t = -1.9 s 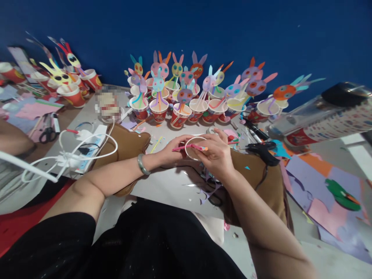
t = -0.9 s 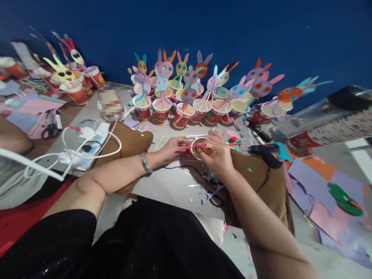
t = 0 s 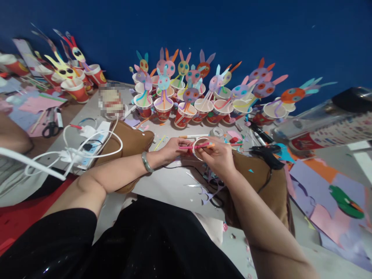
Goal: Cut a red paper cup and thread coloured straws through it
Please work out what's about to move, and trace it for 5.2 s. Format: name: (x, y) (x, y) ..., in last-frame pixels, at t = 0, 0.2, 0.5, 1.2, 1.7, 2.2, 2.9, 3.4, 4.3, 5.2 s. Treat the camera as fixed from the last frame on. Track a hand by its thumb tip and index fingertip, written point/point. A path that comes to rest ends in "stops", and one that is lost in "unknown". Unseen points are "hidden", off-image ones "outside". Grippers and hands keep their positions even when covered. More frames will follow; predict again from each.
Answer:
red paper cup with coloured straws: (198, 148) (196, 148) (199, 147) (199, 146) (203, 136) (208, 137) (193, 145) (193, 147) (195, 149) (196, 149)
left hand: (195, 152)/(197, 147) (193, 150)/(195, 144) (191, 149)/(196, 143) (199, 159)/(201, 143) (201, 150)/(203, 137) (198, 149)/(205, 134) (195, 133)/(197, 130) (197, 142)/(198, 139) (203, 145)/(199, 143) (199, 142)/(202, 142)
right hand: (198, 148)/(197, 152) (199, 147)/(196, 151) (202, 146)/(199, 148) (204, 144)/(201, 143) (233, 137)/(241, 121) (196, 144)/(204, 127) (187, 151)/(190, 133) (185, 154)/(189, 134) (182, 157)/(194, 129) (183, 157)/(198, 125)

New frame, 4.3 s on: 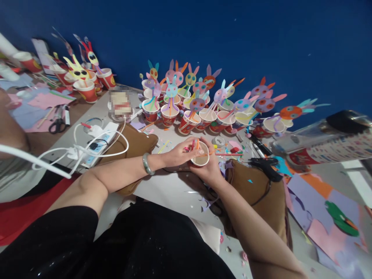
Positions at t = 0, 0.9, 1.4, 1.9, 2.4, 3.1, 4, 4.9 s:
red paper cup with coloured straws: (199, 156) (200, 156) (199, 157) (203, 155) (201, 148) (199, 147) (199, 152) (203, 167)
left hand: (207, 153)/(203, 150) (203, 149)/(206, 149) (204, 151)/(207, 151) (203, 142)/(206, 145) (208, 163)/(209, 151) (203, 163)/(204, 149) (201, 169)/(206, 152) (199, 184)/(205, 170)
right hand: (185, 163)/(198, 137) (186, 163)/(203, 133) (185, 163)/(205, 132) (188, 159)/(211, 131) (188, 163)/(206, 130) (218, 155)/(222, 149) (217, 157)/(218, 155) (205, 162)/(206, 158)

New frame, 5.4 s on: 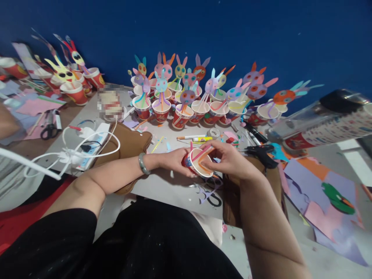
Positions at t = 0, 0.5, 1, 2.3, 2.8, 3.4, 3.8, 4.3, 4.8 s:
red paper cup with coloured straws: (198, 162) (197, 163) (197, 163) (197, 164) (197, 155) (197, 156) (198, 157) (197, 157) (190, 137)
left hand: (194, 179)/(202, 166) (194, 181)/(199, 171) (195, 181)/(200, 171) (197, 182)/(201, 168) (200, 174)/(205, 157) (199, 172)/(206, 152) (198, 174)/(206, 150) (199, 173)/(206, 149) (195, 147)/(196, 135)
right hand: (200, 160)/(200, 154) (200, 162)/(202, 153) (200, 162)/(200, 162) (200, 163)/(203, 166) (204, 152)/(205, 140) (198, 146)/(204, 147) (199, 148)/(203, 149) (199, 145)/(202, 148) (197, 148)/(203, 130)

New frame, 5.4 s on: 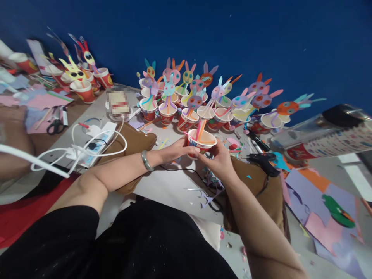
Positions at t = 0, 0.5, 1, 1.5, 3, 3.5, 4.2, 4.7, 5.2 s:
red paper cup with coloured straws: (201, 143) (202, 143) (200, 143) (198, 147) (198, 141) (201, 146) (198, 150) (203, 154) (205, 154)
left hand: (200, 150)/(206, 143) (193, 129)/(189, 131) (195, 129)/(193, 126) (200, 137)/(201, 133) (206, 128)/(202, 129) (210, 135)/(205, 133) (206, 140)/(202, 138) (213, 143)/(209, 141) (215, 147)/(213, 142)
right hand: (193, 153)/(201, 141) (195, 151)/(204, 139) (194, 152)/(203, 140) (193, 155)/(199, 140) (142, 194)/(146, 187) (129, 196)/(131, 195) (231, 229)/(230, 219) (219, 226)/(226, 221) (195, 158)/(199, 147)

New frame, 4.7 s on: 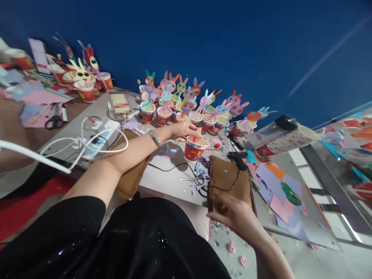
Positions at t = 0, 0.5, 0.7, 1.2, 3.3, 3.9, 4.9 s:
red paper cup with coloured straws: (195, 148) (197, 147) (199, 146) (205, 144) (201, 151) (200, 142) (195, 149)
left hand: (203, 138)/(200, 138) (204, 140)/(203, 138) (203, 141)/(202, 137) (209, 143)/(208, 136) (202, 163)/(206, 148) (209, 148)/(207, 139) (199, 141)/(195, 142)
right hand: (208, 206)/(213, 203) (189, 151)/(191, 143) (191, 151)/(197, 140) (195, 149)/(200, 138) (202, 146)/(203, 148) (208, 148)/(211, 141) (190, 157)/(193, 144)

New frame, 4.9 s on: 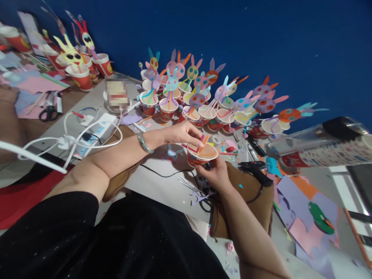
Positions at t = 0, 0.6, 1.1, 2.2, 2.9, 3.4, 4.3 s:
red paper cup with coloured straws: (200, 155) (196, 157) (193, 155) (194, 156) (193, 160) (194, 169) (195, 174)
left hand: (206, 148)/(201, 147) (207, 145)/(201, 146) (203, 144)/(198, 144) (206, 144)/(199, 143) (206, 151)/(202, 150) (208, 160)/(203, 159) (212, 165)/(204, 162)
right hand: (194, 163)/(200, 147) (190, 165)/(195, 152) (204, 157)/(204, 152) (215, 152)/(213, 155) (203, 158)/(205, 149) (197, 164)/(203, 157) (208, 156)/(206, 152)

